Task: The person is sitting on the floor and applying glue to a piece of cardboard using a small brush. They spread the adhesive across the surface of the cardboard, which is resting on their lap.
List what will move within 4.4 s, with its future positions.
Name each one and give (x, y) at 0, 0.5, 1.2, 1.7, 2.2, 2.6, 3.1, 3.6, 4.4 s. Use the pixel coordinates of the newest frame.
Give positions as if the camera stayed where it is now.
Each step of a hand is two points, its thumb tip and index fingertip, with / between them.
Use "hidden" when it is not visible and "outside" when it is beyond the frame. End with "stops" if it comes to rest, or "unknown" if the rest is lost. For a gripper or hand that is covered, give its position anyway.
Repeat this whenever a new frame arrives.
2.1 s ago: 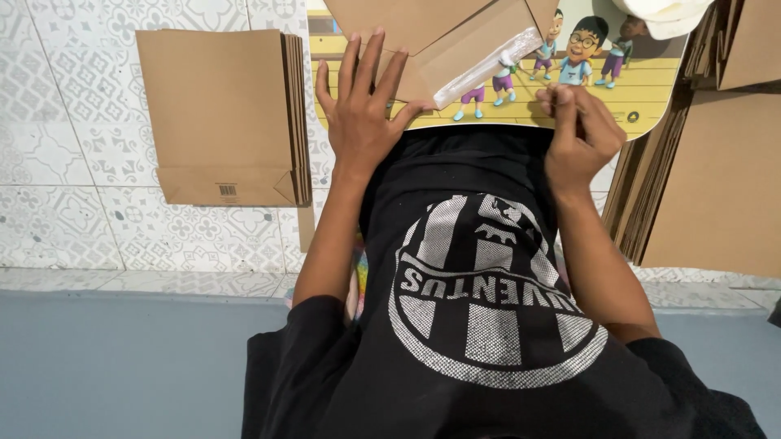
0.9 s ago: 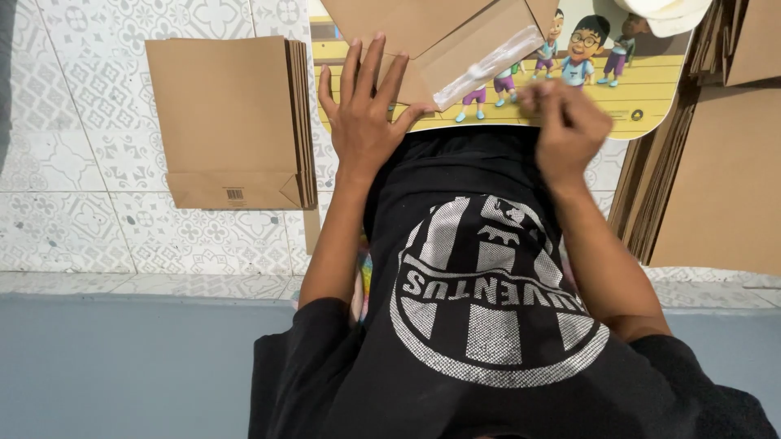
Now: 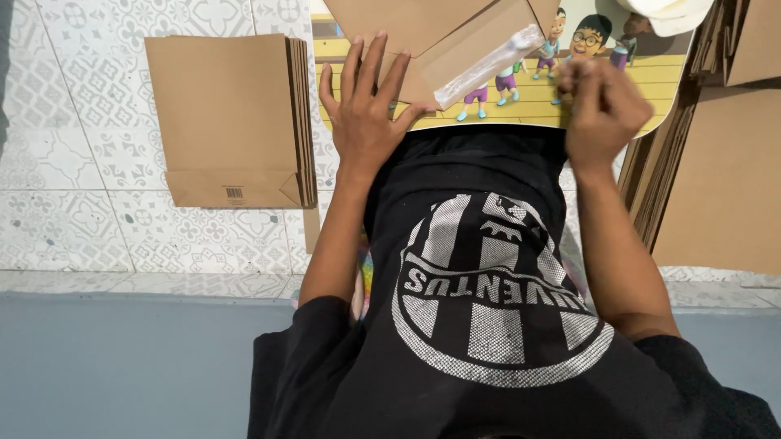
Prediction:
small glue brush with wooden handle: (552, 60) (519, 89) (606, 49) (569, 70) (567, 77) (532, 113) (536, 105) (552, 90) (537, 96)
left hand: (439, 104)/(408, 54) (439, 102)/(408, 56) (394, 109)/(380, 56) (466, 38)/outside (462, 40)/(459, 2) stops
right hand: (585, 64)/(565, 74) (552, 84)/(536, 91) (659, 58)/(636, 58) (606, 66)/(588, 69) (604, 67)/(588, 72) (568, 97)/(559, 99) (569, 96)/(560, 101) (583, 86)/(573, 86) (572, 79)/(560, 83)

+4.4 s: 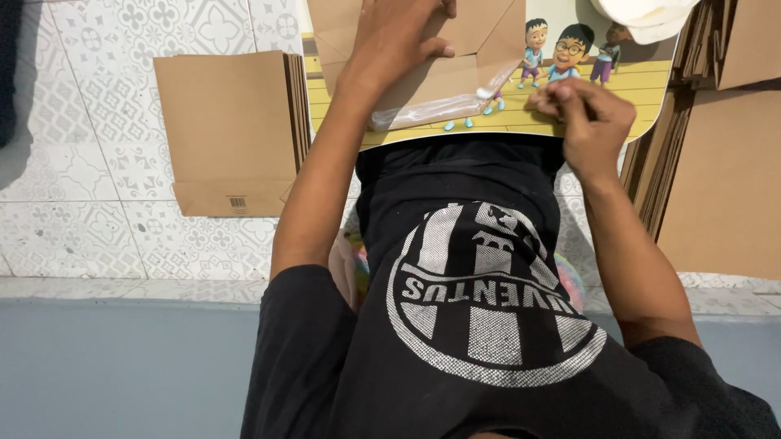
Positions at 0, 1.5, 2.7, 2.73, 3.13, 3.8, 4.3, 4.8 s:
small glue brush with wooden handle: (525, 101) (525, 98) (551, 82) (554, 77) (527, 107) (541, 82) (535, 88) (531, 99)
right hand: (558, 84)/(547, 88) (561, 82)/(551, 91) (588, 86)/(573, 87) (594, 82)/(579, 83) (570, 114)/(552, 113) (576, 96)/(559, 92) (575, 98)/(555, 97) (575, 115)/(554, 110)

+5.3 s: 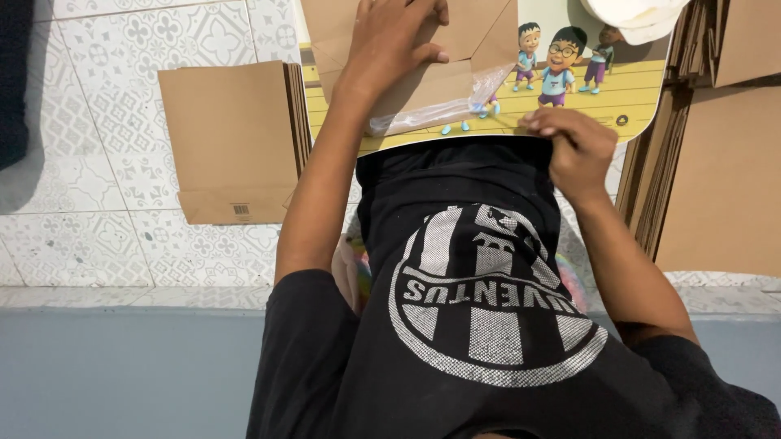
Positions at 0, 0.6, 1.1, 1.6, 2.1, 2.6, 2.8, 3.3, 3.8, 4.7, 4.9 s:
brown paper bag: (421, 51) (420, 53) (417, 47) (413, 44) (410, 45) (346, 21) (317, 62) (315, 88) (312, 78) stops
small glue brush with wooden handle: (515, 122) (527, 109) (519, 95) (518, 93) (569, 81) (533, 103) (531, 98) (524, 62) (486, 53) (491, 71) (501, 48)
left hand: (445, 61)/(439, 21) (446, 62)/(437, 23) (446, 60)/(437, 25) (447, 58)/(439, 25) (404, 64)/(405, 20) (353, 11)/(336, 1) (352, 14)/(344, 6) (386, 66)/(392, 53) (378, 66)/(386, 57) (414, 71)/(390, 50) (413, 74)/(389, 51)
right hand: (560, 125)/(539, 129) (568, 111)/(552, 120) (563, 109)/(540, 105) (559, 92)/(544, 97) (614, 90)/(596, 89) (578, 122)/(564, 112) (570, 119)/(557, 110) (556, 70)/(549, 64) (519, 46)/(508, 47) (519, 68)/(510, 68) (528, 55)/(519, 57)

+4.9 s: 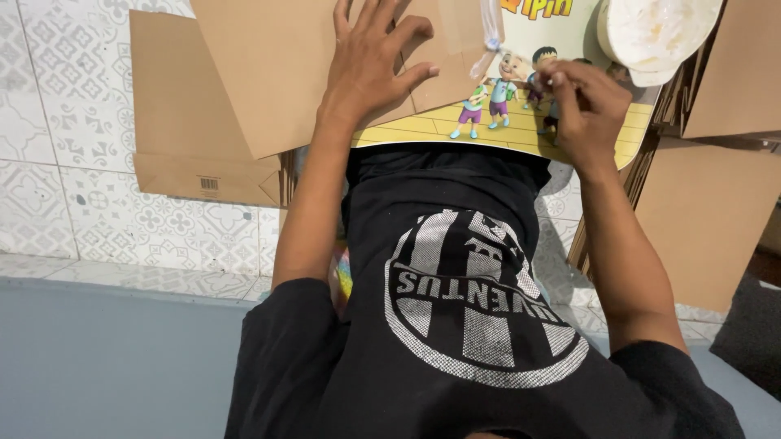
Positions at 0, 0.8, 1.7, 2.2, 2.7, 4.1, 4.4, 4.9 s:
small glue brush with wooden handle: (530, 62) (520, 83) (516, 92) (514, 81) (513, 69) (511, 101) (527, 80) (534, 77)
right hand: (555, 74)/(545, 74) (547, 87)/(539, 87) (540, 98)/(531, 97) (540, 85)/(530, 89) (539, 73)/(527, 74) (541, 101)/(531, 104) (554, 89)/(544, 91) (562, 88)/(552, 86)

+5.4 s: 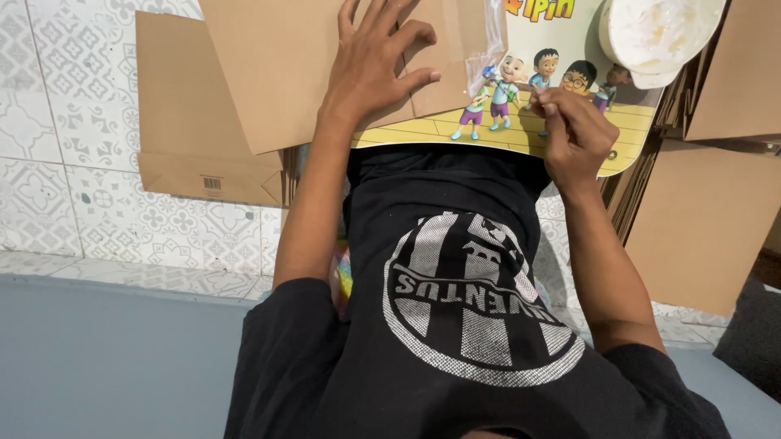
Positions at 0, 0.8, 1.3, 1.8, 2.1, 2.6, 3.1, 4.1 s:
brown paper bag: (336, 55) (337, 56) (335, 56) (336, 59) (335, 58) (347, 47) (363, 33) (433, 12)
small glue brush with wooden handle: (525, 88) (523, 89) (525, 85) (514, 105) (522, 89) (594, 52) (722, 73) (704, 74)
left hand: (440, 75)/(426, 46) (439, 76)/(425, 47) (439, 76)/(425, 47) (438, 77)/(425, 48) (438, 77)/(425, 48) (433, 59)/(429, 19) outside (324, 41)/(362, 5)
right hand: (550, 101)/(540, 104) (544, 104)/(536, 105) (556, 99)/(546, 103) (549, 113)/(541, 118) (549, 107)/(541, 109) (613, 75)/(604, 67) (725, 83)/(759, 59) (540, 83)/(501, 34)

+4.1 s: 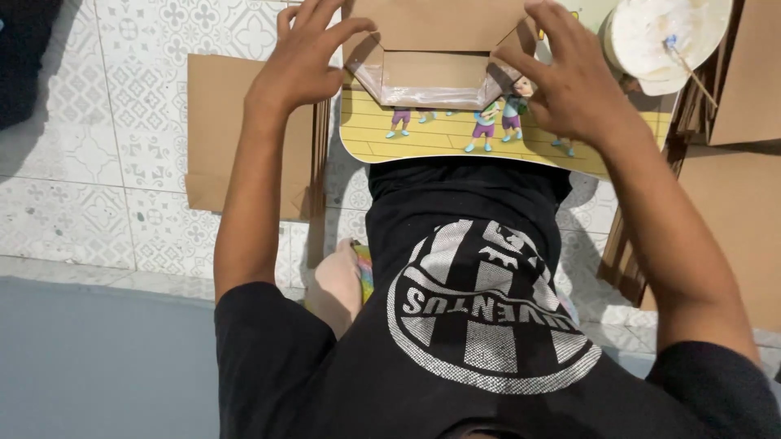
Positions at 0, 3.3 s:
left hand: (340, 68)/(374, 36) (379, 40)/outside
right hand: (544, 94)/(501, 51) outside/(459, 1)

